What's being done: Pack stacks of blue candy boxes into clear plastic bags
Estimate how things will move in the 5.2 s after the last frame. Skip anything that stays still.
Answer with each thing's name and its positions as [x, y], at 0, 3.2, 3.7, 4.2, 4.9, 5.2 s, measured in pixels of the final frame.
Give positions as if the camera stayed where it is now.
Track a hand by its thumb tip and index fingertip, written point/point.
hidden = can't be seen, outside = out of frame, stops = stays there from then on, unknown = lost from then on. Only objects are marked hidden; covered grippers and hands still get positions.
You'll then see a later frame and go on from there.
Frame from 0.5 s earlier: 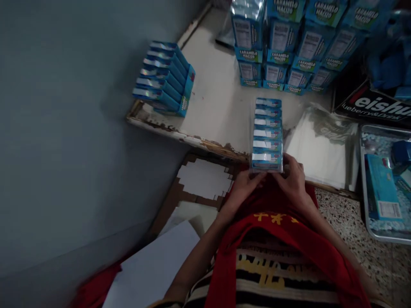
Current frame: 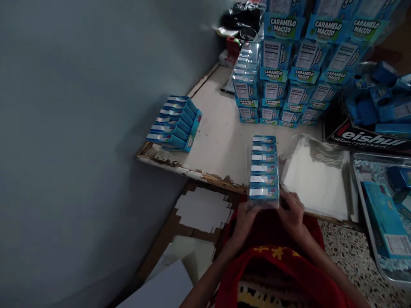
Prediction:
bagged stack of blue candy boxes: [264, 169] [239, 79] stops
stack of blue candy boxes: [175, 124] [244, 182] [251, 192] [264, 207] stops
clear plastic bag: hidden [315, 174] [312, 172] [266, 149] [255, 151] [259, 149]
left hand: [263, 203]/[265, 205] [227, 205]/[202, 190] [246, 210]/[247, 198] [240, 213]/[239, 194] [249, 165]/[250, 169] [254, 168]/[255, 170]
right hand: [277, 199]/[276, 192] [290, 193]/[287, 189] [307, 184]/[308, 186] [266, 148]/[266, 155] [264, 165]/[270, 168] [273, 170]/[274, 172]

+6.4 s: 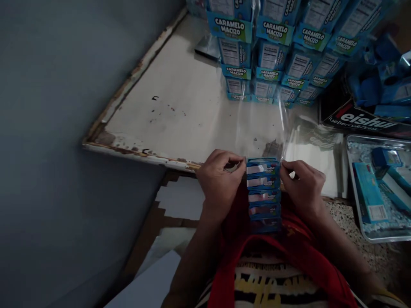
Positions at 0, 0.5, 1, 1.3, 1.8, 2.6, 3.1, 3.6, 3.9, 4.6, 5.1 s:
stack of blue candy boxes: [264, 195] [264, 195] [256, 197] [257, 197] [254, 198] [252, 199] [262, 195] [262, 194] [258, 198] [261, 194] [265, 193]
clear plastic bag: [261, 127] [249, 122] [247, 126] [229, 132] [248, 128] [241, 147] [255, 146] [258, 152] [253, 160] [250, 147] [259, 168]
left hand: [242, 158]/[244, 163] [233, 169]/[229, 170] [241, 178]/[238, 180] [241, 187]/[241, 189] [235, 179]/[234, 186] [244, 200]/[242, 200] [245, 196]/[244, 194] [242, 202]/[247, 196] [243, 213]/[246, 208] [244, 195]/[243, 195] [252, 213]/[250, 216]
right hand: [284, 165]/[279, 167] [280, 170]/[273, 169] [280, 180]/[271, 180] [279, 173]/[274, 175] [276, 175]/[275, 181] [282, 196]/[280, 202] [282, 190]/[282, 193] [281, 194]/[281, 198] [284, 208]/[282, 208] [278, 193]/[276, 191] [285, 210]/[290, 216]

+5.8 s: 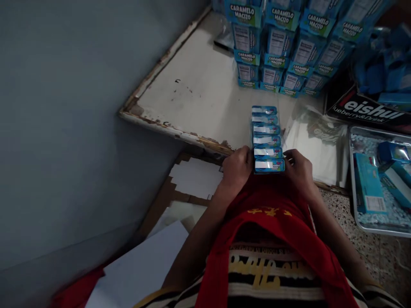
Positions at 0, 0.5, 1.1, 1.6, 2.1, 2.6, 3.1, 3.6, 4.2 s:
left hand: [250, 152]/[249, 158] [239, 145]/[243, 145] [236, 158]/[236, 157] [236, 160]/[236, 159] [246, 171]/[238, 160] [256, 173]/[243, 152] [253, 167]/[243, 146] [252, 155]/[249, 142] [250, 149]/[251, 145]
right hand: [286, 159]/[284, 157] [265, 154]/[261, 140] [260, 156]/[271, 136] [256, 142]/[263, 128] [263, 124]/[264, 108] [270, 178]/[262, 166] [269, 172]/[269, 152] [283, 155]/[290, 145] [282, 141]/[280, 142]

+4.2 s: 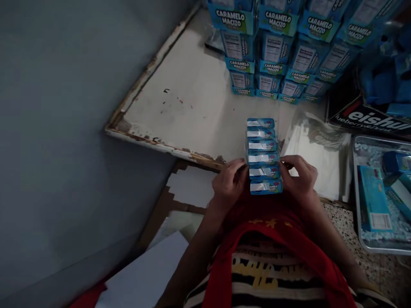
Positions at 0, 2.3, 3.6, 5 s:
stack of blue candy boxes: [263, 157] [261, 174] [264, 147] [268, 159]
clear plastic bag: [263, 153] [261, 174] [264, 151] [268, 162]
right hand: [281, 161]/[279, 163] [278, 205]/[278, 188] [287, 189]/[283, 190] [280, 108]/[280, 121]

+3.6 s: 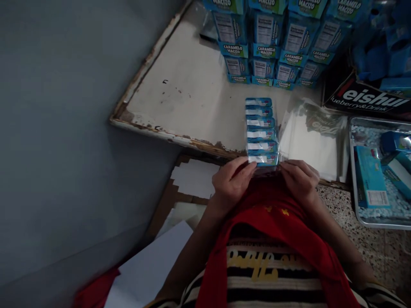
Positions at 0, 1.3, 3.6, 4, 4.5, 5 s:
stack of blue candy boxes: [261, 133] [266, 146] outside stops
clear plastic bag: [261, 137] [266, 148] outside stops
left hand: [253, 169]/[256, 163] [248, 94]/[246, 104] [280, 114]/[270, 102] [298, 136]/[279, 113] [299, 135]/[282, 120] [303, 138]/[298, 126]
right hand: [283, 168]/[278, 167] [273, 89]/[275, 105] [316, 169]/[324, 158] [308, 163]/[324, 153] stops

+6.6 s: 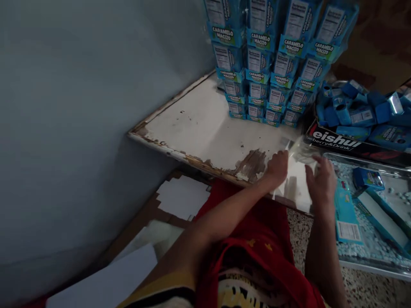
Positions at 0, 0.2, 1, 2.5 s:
pile of clear plastic bags: [296, 175] [293, 171] [299, 176] [283, 169]
left hand: [283, 164]/[287, 156] [292, 168]/[297, 166] [285, 165]/[288, 162] [275, 157]/[272, 152]
right hand: [307, 164]/[310, 156] [289, 134]/[280, 131] [286, 153]/[290, 151] [284, 137]/[286, 124]

